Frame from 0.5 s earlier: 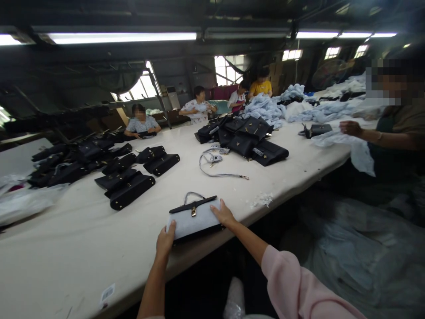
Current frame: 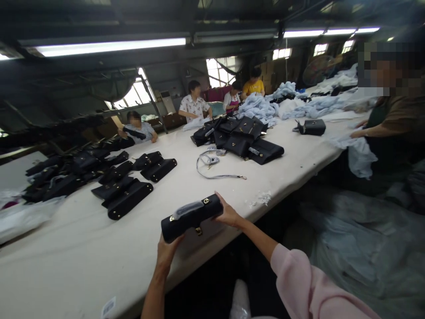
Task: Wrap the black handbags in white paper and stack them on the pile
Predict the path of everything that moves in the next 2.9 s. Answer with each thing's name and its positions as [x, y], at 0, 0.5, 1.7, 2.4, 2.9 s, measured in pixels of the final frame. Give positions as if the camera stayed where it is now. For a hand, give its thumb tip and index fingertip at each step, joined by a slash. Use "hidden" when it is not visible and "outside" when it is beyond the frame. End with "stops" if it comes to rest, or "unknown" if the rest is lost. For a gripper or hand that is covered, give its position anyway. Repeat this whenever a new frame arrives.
left hand: [182, 232]/[171, 225] [184, 237]/[178, 233] stops

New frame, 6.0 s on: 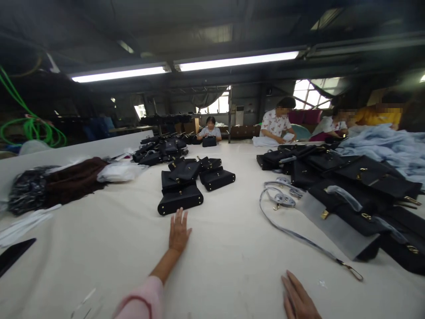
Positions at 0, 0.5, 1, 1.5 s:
black handbag with gold clasp: [180, 199] [182, 199] [243, 306] outside
left hand: [188, 227]/[187, 212] [178, 208]/[184, 202] outside outside
right hand: [285, 296]/[279, 275] [286, 292]/[280, 270] [289, 302]/[284, 271] outside

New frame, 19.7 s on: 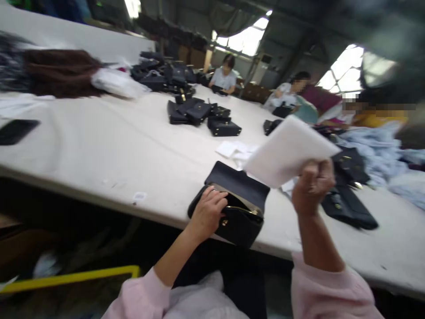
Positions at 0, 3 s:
black handbag with gold clasp: [230, 206] [248, 219]
left hand: [224, 211]/[229, 208] [245, 217]/[242, 208]

